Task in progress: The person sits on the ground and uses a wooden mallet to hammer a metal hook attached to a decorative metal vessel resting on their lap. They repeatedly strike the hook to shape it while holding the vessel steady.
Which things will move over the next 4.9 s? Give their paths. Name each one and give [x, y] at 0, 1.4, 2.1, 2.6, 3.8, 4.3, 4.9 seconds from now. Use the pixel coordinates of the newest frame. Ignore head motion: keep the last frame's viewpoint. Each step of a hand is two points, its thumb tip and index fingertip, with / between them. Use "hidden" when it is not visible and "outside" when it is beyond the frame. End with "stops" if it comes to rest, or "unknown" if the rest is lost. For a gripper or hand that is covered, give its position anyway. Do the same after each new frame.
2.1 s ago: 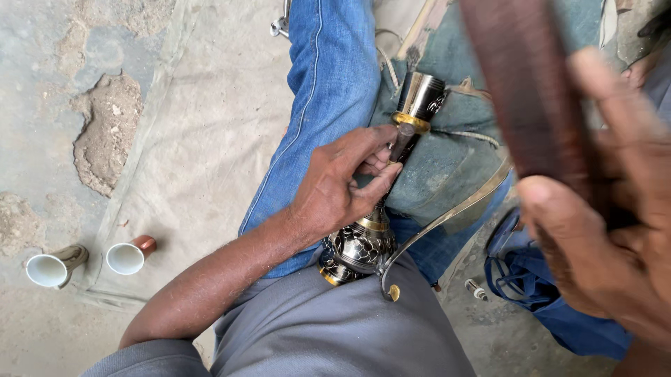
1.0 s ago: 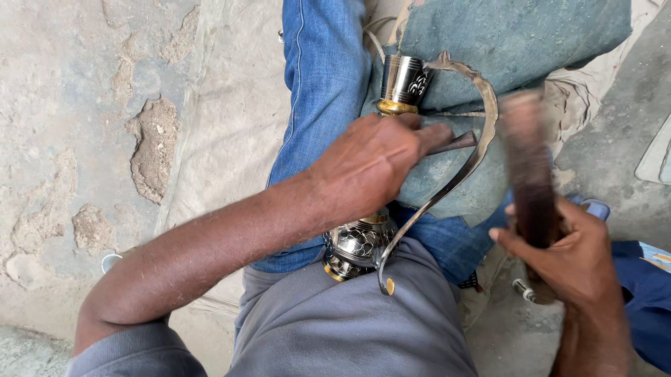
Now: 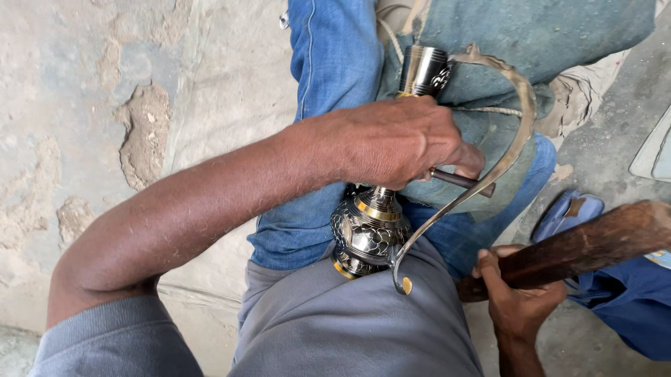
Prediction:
dark wooden mallet stick: [577, 249] [653, 251] [495, 131] [475, 132] [519, 191] [517, 222] [489, 229]
small steel chisel: [459, 181] [439, 147] [423, 132] [411, 140] [460, 159] [461, 181] [454, 191]
engraved black and brass ewer with curved handle: [382, 197] [381, 194] [381, 195] [385, 199] [390, 214] [386, 208] [382, 201]
left hand: [438, 153]/[479, 162] [424, 162]/[456, 126] [409, 160]/[424, 118] [407, 167]/[410, 123] [420, 154]/[464, 137] [445, 155]/[480, 163] [439, 162]/[456, 177]
right hand: [479, 254]/[491, 250] [576, 282]/[616, 240] [534, 230]/[567, 128] [509, 212]/[519, 123] [501, 239]/[518, 208] [471, 253]/[489, 236] [466, 257]/[482, 244]

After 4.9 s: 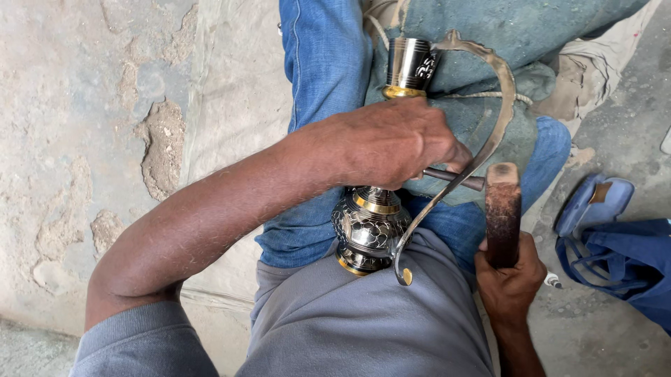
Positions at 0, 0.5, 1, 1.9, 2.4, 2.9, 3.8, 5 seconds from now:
dark wooden mallet stick: [502, 218] [587, 239] [314, 231] [508, 38] outside outside [536, 22] outside
small steel chisel: [454, 178] [388, 108] [283, 131] [310, 62] [318, 52] [337, 52] [368, 64] [320, 41]
engraved black and brass ewer with curved handle: [380, 193] [384, 184] [345, 171] [326, 156] [320, 155] [320, 154] [322, 154] [327, 156]
left hand: [436, 149]/[455, 164] [370, 124]/[400, 99] [303, 148]/[292, 128] [318, 97]/[315, 69] [327, 87]/[315, 44] [338, 92]/[326, 39] [354, 100]/[367, 47] [330, 80]/[323, 33]
right hand: [480, 248]/[495, 234] [470, 244]/[492, 235] [351, 258]/[343, 212] [455, 143]/[474, 81] [511, 66]/[520, 15] [518, 41]/[527, 10] [504, 104]/[513, 61] [551, 55]/[560, 6]

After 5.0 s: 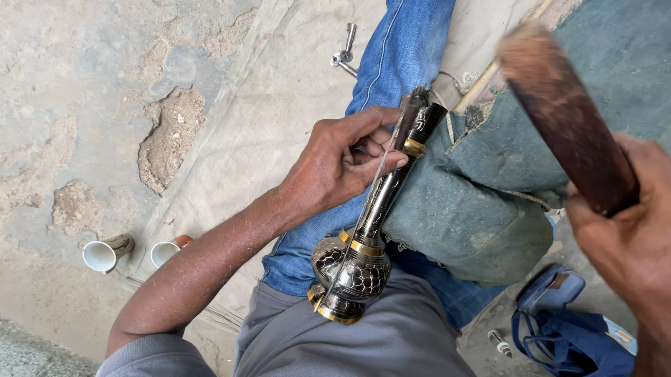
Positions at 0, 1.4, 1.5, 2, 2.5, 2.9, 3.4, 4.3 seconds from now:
dark wooden mallet stick: [568, 126] [551, 118] [579, 106] [532, 133] [512, 170] [642, 183] [622, 219] [507, 248]
small steel chisel: [404, 128] [394, 135] [393, 135] [389, 135] [400, 160] [416, 158] [440, 169] [448, 204]
left hand: [402, 163]/[408, 122] [398, 171]/[393, 123] [399, 169]/[394, 120] [398, 169]/[388, 131] [403, 183]/[398, 142] [411, 186]/[416, 144] [413, 193]/[434, 155] [414, 209]/[454, 191]
right hand: [579, 197]/[599, 165] [596, 184]/[604, 129] [586, 174]/[604, 126] [579, 189]/[582, 162] [582, 210]/[588, 170] [577, 201]/[586, 175] [562, 231]/[575, 222] [489, 285]/[510, 276]

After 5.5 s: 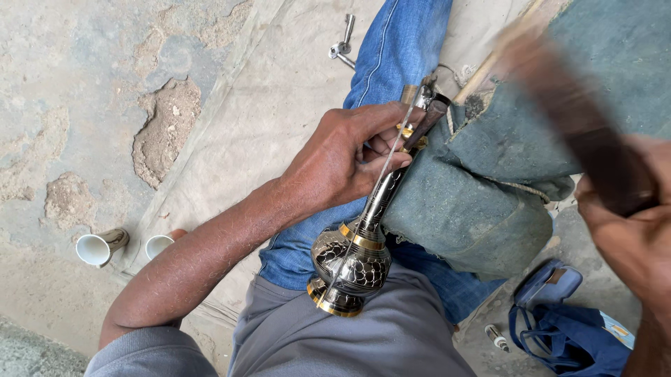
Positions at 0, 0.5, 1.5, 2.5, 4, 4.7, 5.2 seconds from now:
dark wooden mallet stick: [579, 126] [637, 111] [553, 132] [505, 247] [507, 274] [498, 292] [473, 304]
small steel chisel: [424, 126] [420, 135] [396, 141] [472, 212] [455, 217] [444, 228] [267, 15]
engraved black and brass ewer with curved handle: [372, 217] [371, 218] [371, 218] [372, 224] [368, 224] [368, 221] [380, 233]
left hand: [407, 168]/[421, 113] [407, 174]/[419, 123] [392, 171]/[400, 133] [470, 189]/[458, 194] [452, 204]/[445, 204] [454, 207]/[439, 208] [332, 58]/[326, 32]
right hand: [582, 191]/[581, 173] [586, 189]/[593, 179] [600, 200]/[604, 181] [442, 273]/[468, 266] [439, 270]/[460, 267] [446, 256]/[458, 268] [432, 260]/[445, 263]

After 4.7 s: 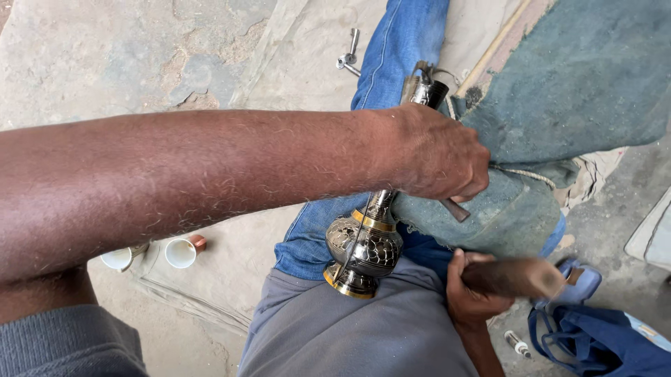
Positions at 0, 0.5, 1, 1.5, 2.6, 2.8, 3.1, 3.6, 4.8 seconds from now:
dark wooden mallet stick: [512, 279] [487, 292] [556, 244] [592, 149] [636, 148] [544, 178] [572, 161] [592, 228] [611, 99]
small steel chisel: [453, 208] [292, 9] [387, 147] [394, 145] [424, 146] [434, 152] [441, 154] [454, 173] [416, 133]
left hand: [461, 187]/[447, 191] [346, 44]/[340, 23] [389, 174]/[396, 142] [404, 171]/[398, 127] [418, 173]/[424, 136] [419, 177]/[432, 140] [423, 178]/[440, 140] [424, 193]/[450, 164] [406, 164]/[415, 120]
right hand: [458, 247]/[471, 259] [444, 251]/[457, 253] [481, 251]/[495, 246] [534, 217]/[560, 192] [574, 216]/[585, 182] [564, 223]/[575, 194] [555, 232]/[573, 213] [533, 235]/[567, 212] [578, 165]/[582, 137]

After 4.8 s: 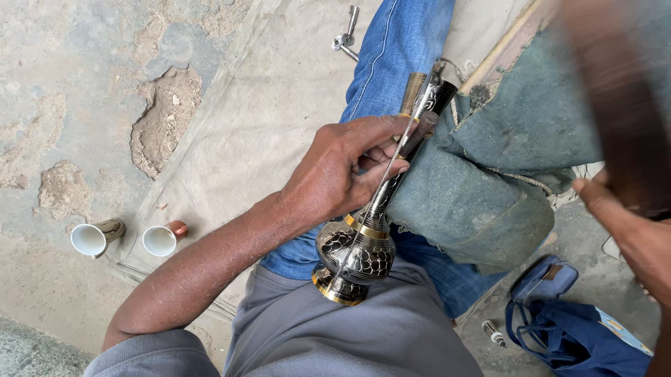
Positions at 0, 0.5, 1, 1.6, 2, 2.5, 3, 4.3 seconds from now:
dark wooden mallet stick: [624, 110] [576, 116] [609, 256] [611, 147] [527, 199] [522, 223] [572, 199] [597, 110]
small steel chisel: [416, 136] [404, 138] [379, 144] [407, 153] [431, 165] [446, 177] [424, 121] [428, 117]
left hand: [403, 169]/[417, 122] [399, 171]/[404, 125] [383, 176]/[383, 133] [404, 184]/[407, 135] [413, 191]/[431, 153] [425, 192]/[450, 166] [411, 155]/[428, 109] [410, 160]/[426, 112]
right hand: [580, 177]/[587, 148] [573, 186]/[597, 139] [621, 198]/[621, 213] [548, 216]/[555, 207] [529, 240]/[541, 191] [482, 257]/[507, 241] [507, 241]/[528, 225] [578, 172]/[584, 135]

